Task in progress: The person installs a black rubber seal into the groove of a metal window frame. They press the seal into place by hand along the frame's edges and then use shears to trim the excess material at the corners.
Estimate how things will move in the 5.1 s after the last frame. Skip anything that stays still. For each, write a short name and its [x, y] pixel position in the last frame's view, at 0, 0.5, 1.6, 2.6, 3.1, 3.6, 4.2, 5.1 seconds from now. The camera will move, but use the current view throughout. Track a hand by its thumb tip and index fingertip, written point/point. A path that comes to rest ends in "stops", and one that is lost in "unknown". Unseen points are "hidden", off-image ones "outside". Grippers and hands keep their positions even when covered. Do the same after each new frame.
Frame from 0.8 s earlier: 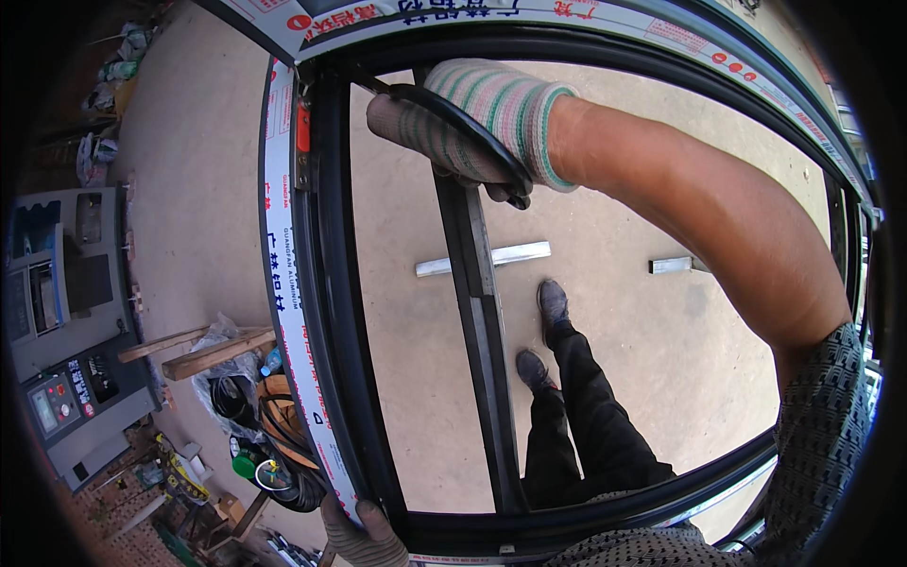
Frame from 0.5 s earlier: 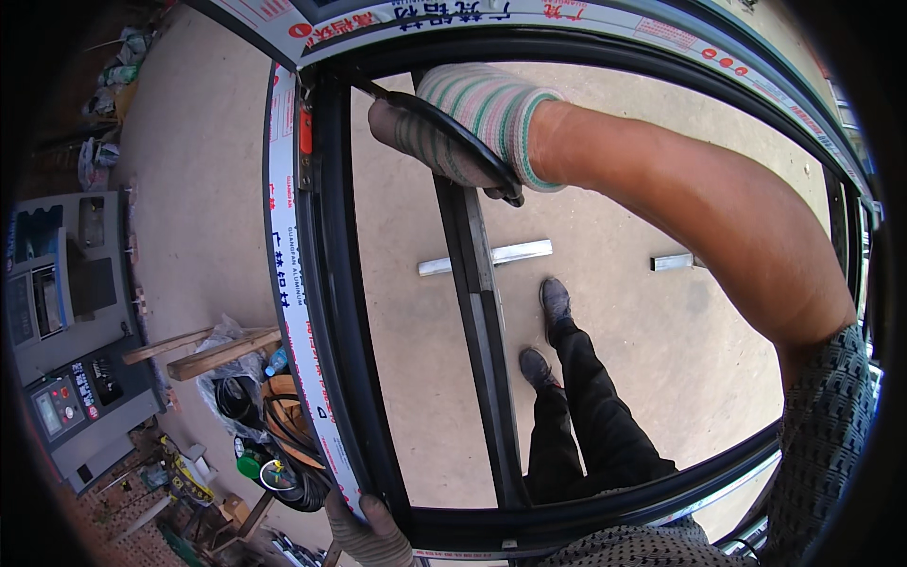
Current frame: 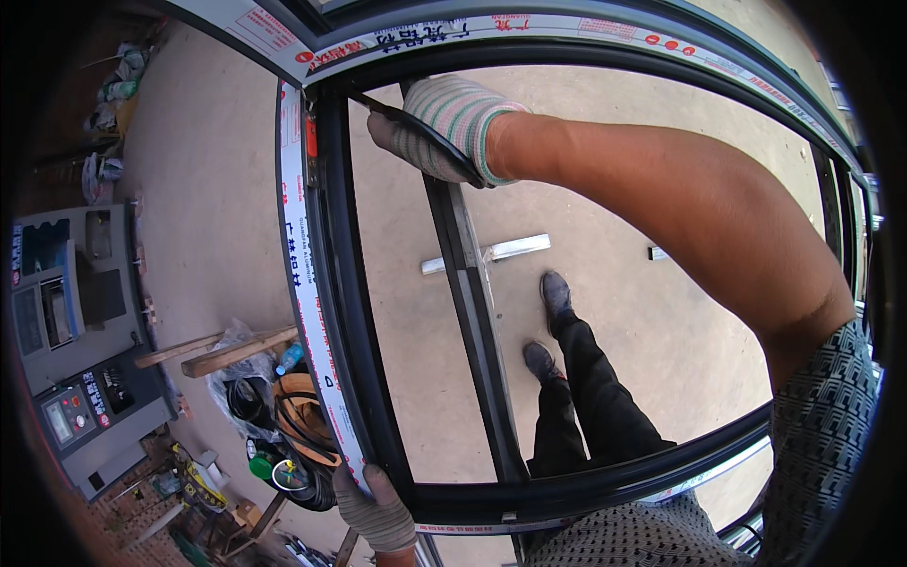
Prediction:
large black-handled shears: [414, 125] [434, 123] [456, 121] [439, 119] [434, 111] [426, 111] [627, 296] [761, 364]
left hand: [368, 465]/[352, 458] [367, 461]/[354, 454] [370, 466]/[350, 458] [369, 468]/[349, 455] [369, 467]/[347, 453] [369, 466]/[352, 455] [373, 445]/[363, 443] [392, 418]/[350, 410]
right hand: [380, 136]/[425, 138] [390, 112]/[424, 156] [422, 137]/[450, 170] [401, 149]/[428, 167] [390, 137]/[425, 162] [388, 137]/[418, 161] [612, 317]/[622, 335] [734, 375]/[723, 384]

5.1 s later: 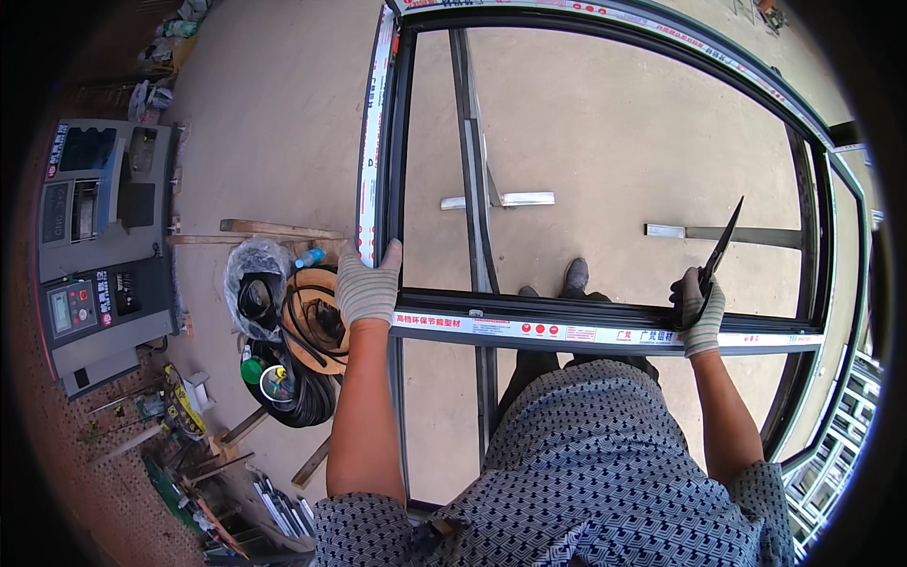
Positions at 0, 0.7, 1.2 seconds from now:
left hand: [396, 244]/[362, 244] [391, 216]/[358, 220] [390, 168]/[353, 174]
right hand: [691, 265]/[683, 278] [682, 282]/[677, 288] [683, 285]/[678, 291]

